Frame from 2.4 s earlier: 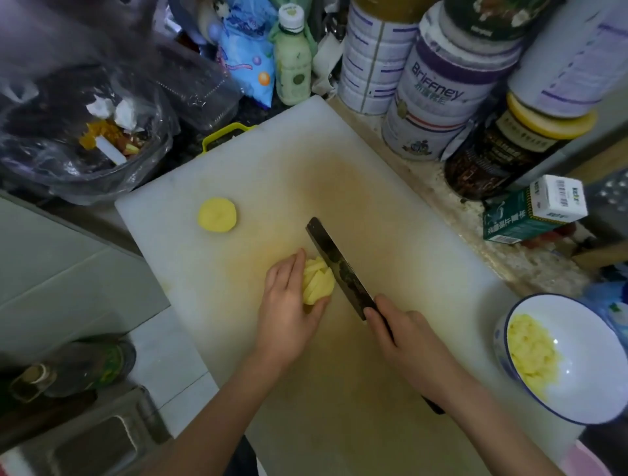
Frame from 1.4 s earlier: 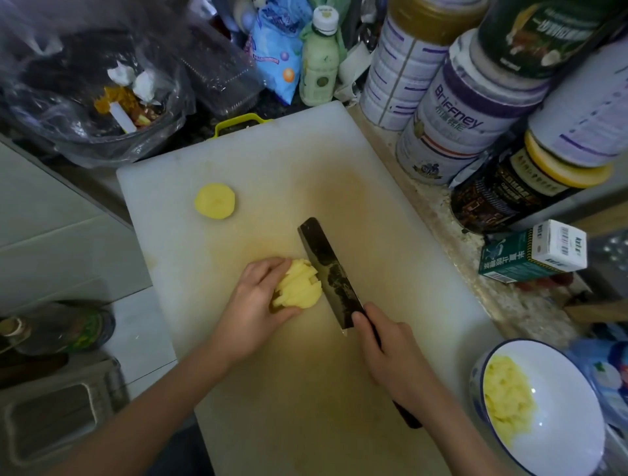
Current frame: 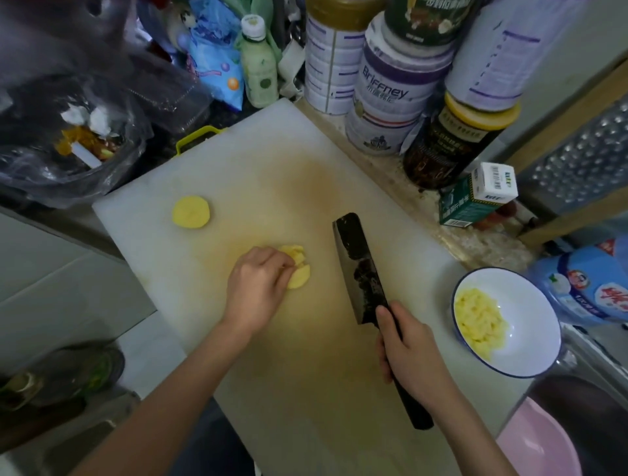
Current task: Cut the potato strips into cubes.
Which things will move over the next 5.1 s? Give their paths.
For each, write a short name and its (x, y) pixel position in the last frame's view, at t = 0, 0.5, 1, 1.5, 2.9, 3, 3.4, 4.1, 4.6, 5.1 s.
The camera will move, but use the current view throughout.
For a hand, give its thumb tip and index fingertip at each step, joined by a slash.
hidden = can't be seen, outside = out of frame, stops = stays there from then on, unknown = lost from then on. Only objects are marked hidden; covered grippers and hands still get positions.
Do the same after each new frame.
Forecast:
black-handled kitchen knife: (371, 299) (349, 283) (330, 282) (319, 299) (303, 296) (307, 294) (294, 299) (302, 275) (292, 290) (286, 296)
left hand: (292, 268)/(288, 269) (297, 298)/(268, 253) (287, 286)/(277, 243) (285, 275)/(290, 242) (290, 274)/(301, 246) (289, 274)/(301, 244) (287, 266)/(300, 245) (283, 267)/(299, 246) stops
right hand: (378, 308)/(381, 334) (354, 290)/(358, 313) (334, 294)/(331, 306) (318, 312)/(316, 321) (295, 307)/(293, 318) (298, 306)/(295, 318) (284, 307)/(285, 318) (293, 279)/(293, 290) (280, 298)/(280, 312) (272, 304)/(275, 315)

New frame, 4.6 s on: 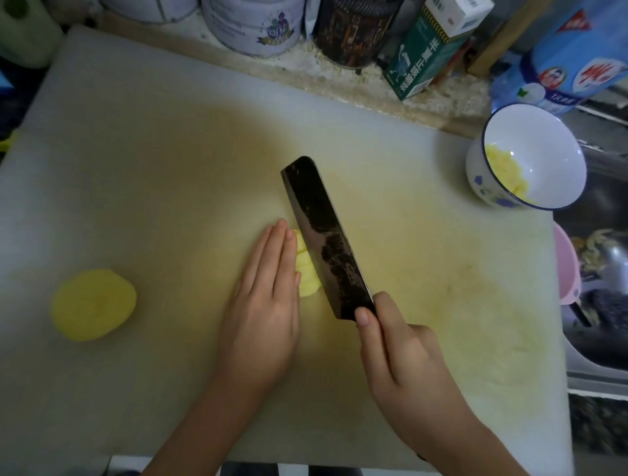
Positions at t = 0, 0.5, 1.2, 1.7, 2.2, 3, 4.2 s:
black-handled kitchen knife: (350, 292) (339, 302) (328, 245) (337, 289) (325, 294) (328, 288) (307, 252)
bunch of cut yellow potato: (305, 265) (305, 265) (304, 265) (294, 266) (301, 256) (288, 263) (285, 266)
left hand: (289, 268)/(284, 228) (285, 270)/(282, 234) (288, 269)/(282, 233) (285, 272)/(284, 251) (283, 272)/(284, 258) (272, 274)/(276, 262) (275, 275)/(280, 271)
right hand: (352, 315)/(357, 328) (337, 327)/(345, 334) (330, 244)/(331, 263) (344, 308)/(345, 320) (327, 316)/(335, 324) (332, 312)/(337, 327) (310, 262)/(313, 278)

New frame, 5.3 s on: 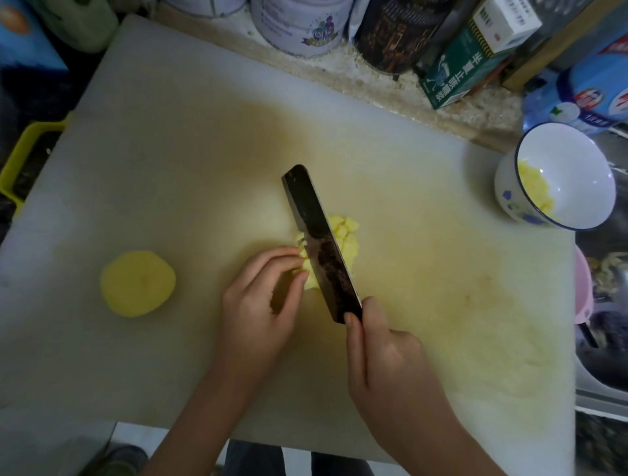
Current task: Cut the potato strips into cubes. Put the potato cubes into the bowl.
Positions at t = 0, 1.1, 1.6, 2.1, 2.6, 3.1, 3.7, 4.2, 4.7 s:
black-handled kitchen knife: (341, 297) (336, 293) (330, 295) (319, 274) (384, 287) (426, 306) (425, 288) (391, 273) (377, 278)
bunch of cut yellow potato: (329, 250) (330, 250) (334, 248) (334, 245) (318, 250) (318, 250) (321, 246) (338, 235) (334, 240)
left hand: (299, 271)/(299, 260) (289, 284)/(291, 262) (290, 283)/(292, 263) (289, 279)/(289, 262) (293, 280)/(295, 250) (308, 277)/(302, 222) (332, 222)/(291, 188) (351, 210)/(331, 193) (357, 208)/(344, 194)
right hand: (342, 317)/(350, 327) (338, 311)/(347, 331) (330, 317)/(339, 329) (318, 285)/(326, 300) (395, 296)/(390, 320) (437, 310)/(436, 340) (434, 292)/(422, 314) (399, 276)/(391, 303) (382, 273)/(364, 297)

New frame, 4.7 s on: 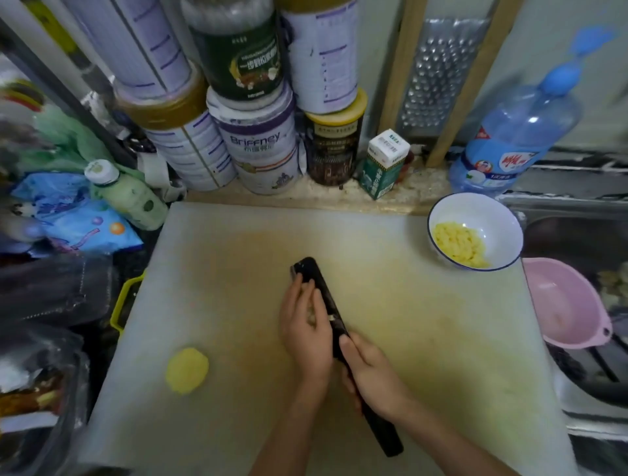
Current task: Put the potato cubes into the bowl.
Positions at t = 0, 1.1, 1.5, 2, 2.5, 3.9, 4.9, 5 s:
black-handled kitchen knife: (339, 339) (489, 289) (548, 255) (546, 243) (556, 235) (528, 249) (547, 252) (553, 252)
bunch of cut yellow potato: (314, 314) (431, 237) (471, 235) (465, 244) (459, 236) stops
left hand: (317, 291)/(313, 280) (470, 225)/(453, 209) (507, 213)/(488, 196) (485, 220)/(472, 199) (475, 240)/(467, 232) (541, 219)/(528, 214) (478, 225)/(482, 225) (480, 214)/(485, 213)
right hand: (341, 334)/(335, 354) (488, 282)/(481, 308) (542, 250)/(549, 274) (554, 240)/(564, 266) (562, 233)/(577, 259) (539, 269)/(561, 246) (561, 277)/(588, 254) (565, 278)/(592, 254)

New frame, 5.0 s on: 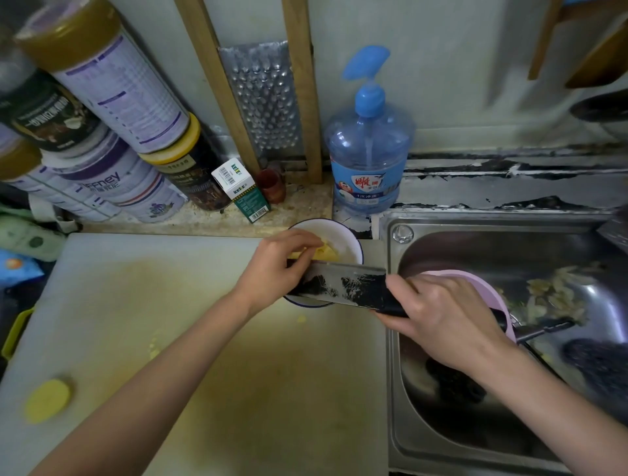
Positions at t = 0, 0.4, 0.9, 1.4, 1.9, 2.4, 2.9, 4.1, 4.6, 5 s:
black-handled kitchen knife: (371, 290) (375, 302) (366, 337) (355, 319) (362, 300) (257, 351) (160, 370) (161, 413) (161, 412) (152, 420)
small clump of potato cubes: (154, 347) (154, 347) (154, 347) (154, 347) (154, 347) (154, 347) (154, 347) (164, 357) (160, 358) (151, 372)
left hand: (310, 248)/(319, 244) (312, 252)/(314, 242) (304, 331)/(291, 312) (296, 329)/(292, 329) (295, 279)/(299, 264) (169, 349)/(160, 324) (152, 394)/(143, 342) (165, 371)/(168, 338) (159, 370)/(167, 344) (164, 379)/(170, 351)
right hand: (383, 318)/(404, 294) (383, 329)/(406, 310) (374, 371)/(411, 365) (362, 352)/(399, 343) (362, 323)/(395, 326) (258, 369)/(297, 384) (158, 374)/(174, 377) (167, 417)/(162, 438) (168, 417)/(161, 439) (159, 423)/(153, 450)

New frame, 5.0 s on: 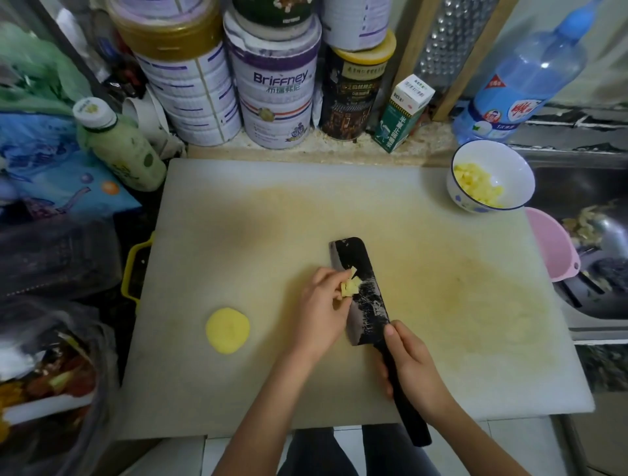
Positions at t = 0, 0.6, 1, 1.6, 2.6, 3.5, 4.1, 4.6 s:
black-handled kitchen knife: (371, 327) (437, 273) (543, 213) (566, 188) (512, 239) (388, 288) (407, 303) (518, 268)
small clump of potato cubes: (350, 285) (416, 226) hidden hidden hidden hidden hidden hidden
left hand: (349, 297)/(353, 269) (418, 231)/(410, 203) (532, 166)/(512, 137) (516, 164)/(517, 149) (341, 296)/(319, 279) (321, 277)/(327, 265) (344, 290)/(349, 282) (447, 232)/(455, 227)
right hand: (383, 327)/(386, 352) (444, 270)/(436, 294) (553, 209)/(544, 235) (572, 185)/(589, 202) (518, 235)/(537, 257) (401, 286)/(408, 307) (418, 296)/(428, 321) (534, 266)/(547, 294)

